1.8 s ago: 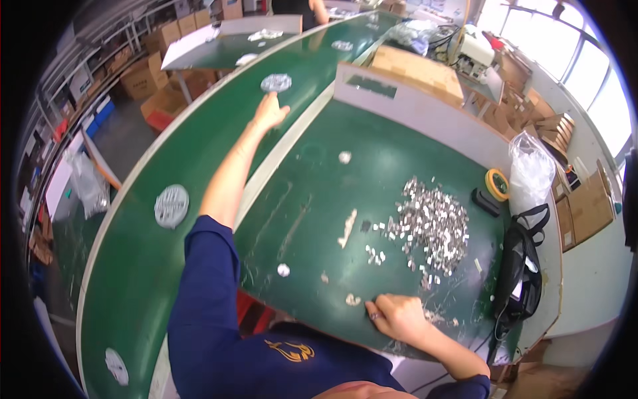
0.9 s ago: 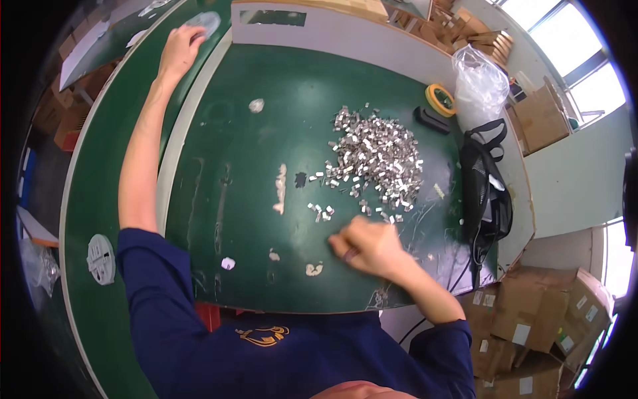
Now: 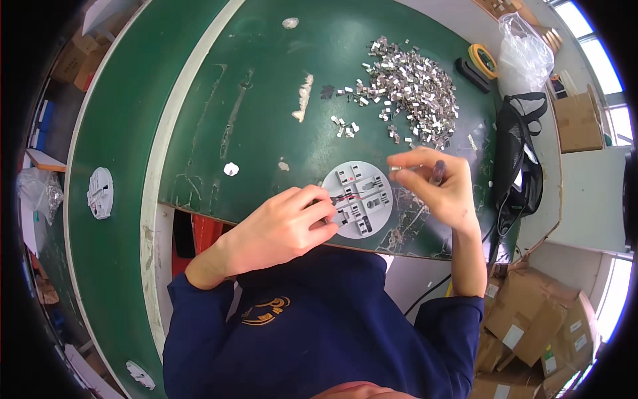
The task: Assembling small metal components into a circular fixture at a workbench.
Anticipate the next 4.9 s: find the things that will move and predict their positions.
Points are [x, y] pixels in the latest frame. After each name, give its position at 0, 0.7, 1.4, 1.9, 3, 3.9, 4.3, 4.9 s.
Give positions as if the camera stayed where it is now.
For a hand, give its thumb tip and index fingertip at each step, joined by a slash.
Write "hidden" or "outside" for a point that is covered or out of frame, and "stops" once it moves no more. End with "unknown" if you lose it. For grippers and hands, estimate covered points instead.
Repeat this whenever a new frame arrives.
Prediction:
round gray plastic fixture: [357, 199] [350, 205] [348, 203] [341, 196] [341, 203] [334, 172] [328, 171] [324, 170]
small purple-handled screwdriver: [438, 173] [403, 196] [391, 193] [367, 219] [409, 173] [380, 109] [393, 130] [386, 188]
small metal clip: [393, 169] [361, 197] [356, 192] [344, 192] hidden hidden hidden hidden
small metal clip: hidden hidden hidden hidden hidden [357, 107] [356, 129] [349, 181]
left hand: [317, 233]/[329, 229] [347, 207]/[352, 197] [345, 203]/[348, 195] [335, 196]/[336, 186] [347, 245]/[341, 166] [340, 223]/[331, 141] [341, 210]/[330, 139] [332, 186]/[332, 179]
right hand: [395, 176]/[392, 161] [373, 198]/[371, 191] [367, 200]/[367, 192] [356, 198]/[353, 191] [369, 154]/[388, 195] [361, 107]/[361, 101] [364, 129]/[359, 126] [357, 188]/[358, 176]

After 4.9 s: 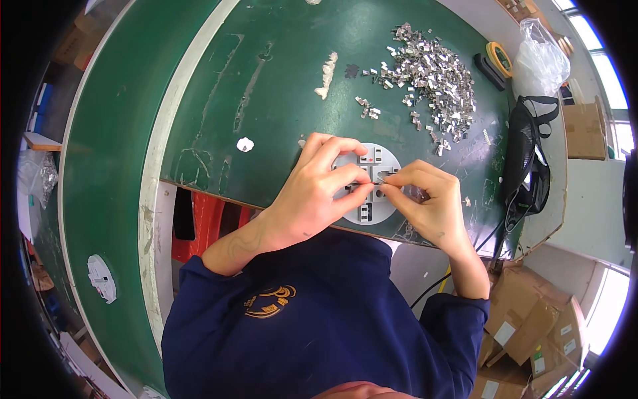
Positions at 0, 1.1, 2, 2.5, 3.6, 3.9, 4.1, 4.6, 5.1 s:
round gray plastic fixture: [367, 184] [358, 190] [356, 207] [360, 208] [366, 204] [368, 204] [366, 202] [368, 202] [200, 101]
small purple-handled screwdriver: [415, 194] [393, 208] [370, 198] [367, 203] [392, 182] hidden hidden hidden hidden
small metal clip: [379, 184] [366, 187] [360, 185] [362, 184] [363, 186] hidden hidden hidden hidden
left hand: [363, 189]/[365, 183] [352, 189]/[355, 183] [351, 188]/[349, 182] [354, 192]/[352, 186] [351, 202]/[353, 177] [365, 230]/[366, 153] [366, 231]/[364, 151] [365, 231]/[368, 151] [231, 119]/[164, 81]
right hand: [387, 191]/[388, 179] [378, 194]/[378, 185] [378, 197]/[373, 187] [378, 202]/[374, 194] [381, 182]/[391, 188] [430, 159]/[421, 202] [436, 164]/[416, 207] [449, 167]/[422, 196] [489, 150]/[466, 173]

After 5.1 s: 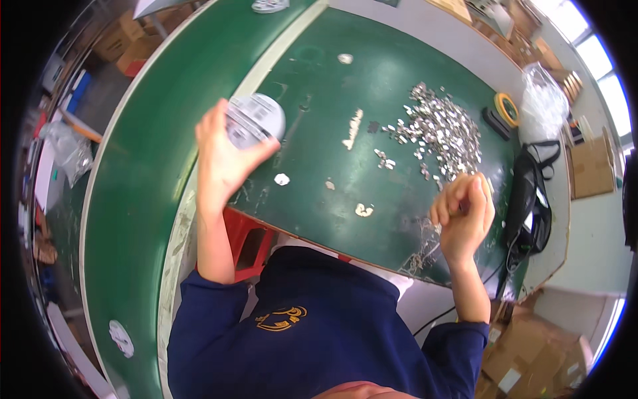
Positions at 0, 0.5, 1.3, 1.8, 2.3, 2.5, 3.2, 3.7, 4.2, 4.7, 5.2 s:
round gray plastic fixture: [253, 122] [161, 139] stops
round gray plastic fixture: [270, 5] [270, 5] [271, 5] [374, 33] [382, 215] [382, 220] [381, 221] [381, 221] [380, 219] [377, 223] [373, 223]
small purple-handled screwdriver: hidden hidden hidden [423, 171] [446, 187] [443, 200] [424, 214] [424, 212] [418, 211] [413, 216] [396, 231]
small metal clip: hidden hidden hidden [401, 163] [418, 177] [404, 199] [391, 213] [389, 212] [382, 209] [378, 211] [374, 215]
left hand: [271, 147]/[221, 103] [277, 62]/[250, 46] [278, 19]/[278, 13] [344, 61]/[349, 52] [338, 243]/[354, 241] [341, 241]/[354, 238] [377, 221]/[377, 215] [374, 220]/[375, 214] [369, 215]/[371, 211] [369, 220]/[371, 214] [364, 220]/[368, 211]
right hand: [477, 177]/[459, 199] [393, 228]/[408, 234] [390, 221]/[405, 226] [403, 171]/[407, 164] [419, 186]/[418, 176] [412, 204]/[409, 196] [402, 214]/[400, 209] [401, 214]/[398, 208] [395, 211]/[390, 206] [393, 217]/[388, 210] [388, 223]/[384, 216]

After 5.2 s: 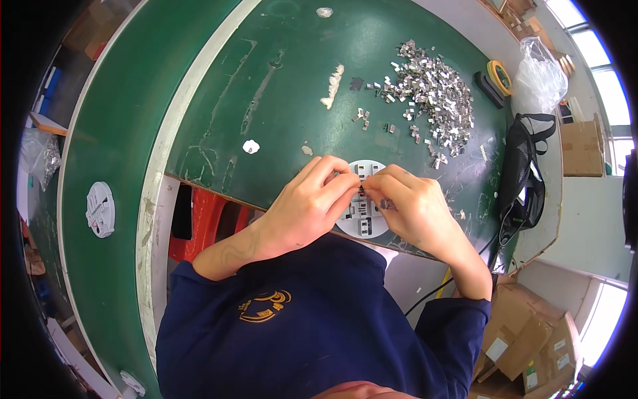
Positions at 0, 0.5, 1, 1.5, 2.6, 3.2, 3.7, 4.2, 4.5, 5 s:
round gray plastic fixture: [364, 199] [364, 201] [364, 200] hidden [365, 193] [368, 189] stops
small purple-handled screwdriver: [387, 204] [388, 204] [452, 171] [444, 167] [413, 131] [420, 131] [421, 189] [420, 187] [417, 185] [413, 215]
small metal clip: hidden hidden hidden hidden [392, 127] [397, 121] [379, 180] [377, 183] stops
left hand: [350, 192]/[354, 182] [350, 195]/[352, 187] [356, 221]/[356, 173] unknown
right hand: [377, 195]/[372, 187] [380, 203]/[370, 191] [395, 155]/[405, 187] [423, 135]/[419, 188] [401, 130]/[398, 122] [403, 126]/[402, 122] [388, 188]/[386, 180] [386, 187]/[384, 178] [385, 185]/[384, 180] [393, 201]/[381, 182]

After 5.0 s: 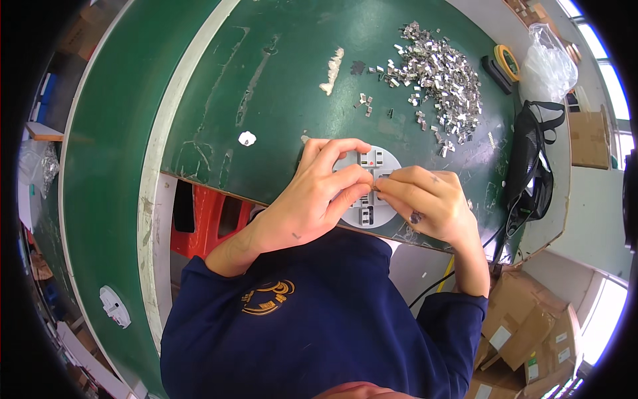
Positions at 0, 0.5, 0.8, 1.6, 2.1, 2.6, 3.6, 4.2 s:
round gray plastic fixture: [369, 187] [369, 195] [365, 197] [362, 202] [368, 221] [377, 226] [346, 194] [87, 191]
small purple-handled screwdriver: [416, 216] [403, 230] [394, 216] [387, 211] [377, 203] [468, 188] [483, 145] [382, 178]
left hand: [364, 192]/[365, 185] [359, 198]/[358, 190] [355, 193]/[356, 186] [355, 194]/[356, 186] [350, 191]/[353, 181] [363, 227]/[366, 156] [309, 177]/[284, 92] [205, 13]/[182, 8]
right hand: [394, 200]/[381, 184] [394, 210]/[382, 190] [390, 207]/[384, 195] [384, 203]/[382, 196] [383, 198]/[379, 189] [441, 155]/[429, 203] [452, 131]/[436, 152] [375, 178]/[384, 167]

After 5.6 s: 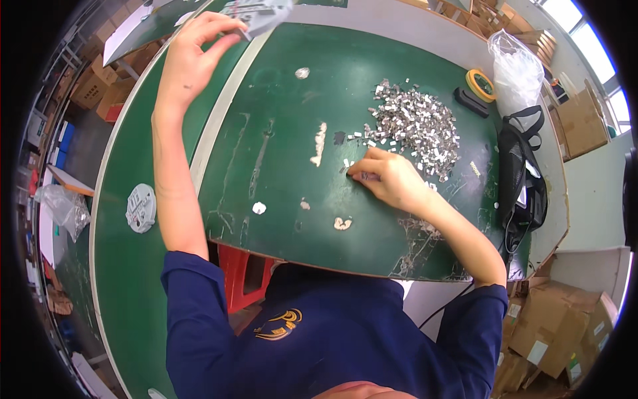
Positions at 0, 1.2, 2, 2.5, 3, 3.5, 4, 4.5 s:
round gray plastic fixture: [259, 13] [362, 230] stops
small purple-handled screwdriver: [367, 177] [408, 205] [395, 208] [394, 207] [374, 228] [367, 235] [372, 224] hidden
small metal clip: [348, 174] [371, 216] [362, 214] [362, 215] [355, 219] hidden hidden hidden
left hand: [231, 38]/[240, 26] [352, 224]/[358, 217] [352, 223]/[354, 215] [351, 222]/[354, 216] [344, 222]/[346, 215] [346, 225]/[346, 219] [350, 233]/[349, 211] [365, 266]/[352, 195]
right hand: [360, 177]/[356, 172] [382, 214]/[381, 211] [372, 214]/[369, 209] [371, 215]/[369, 209] [374, 227]/[366, 217] [371, 233]/[367, 224] [365, 221]/[371, 220] [368, 165]/[388, 208]

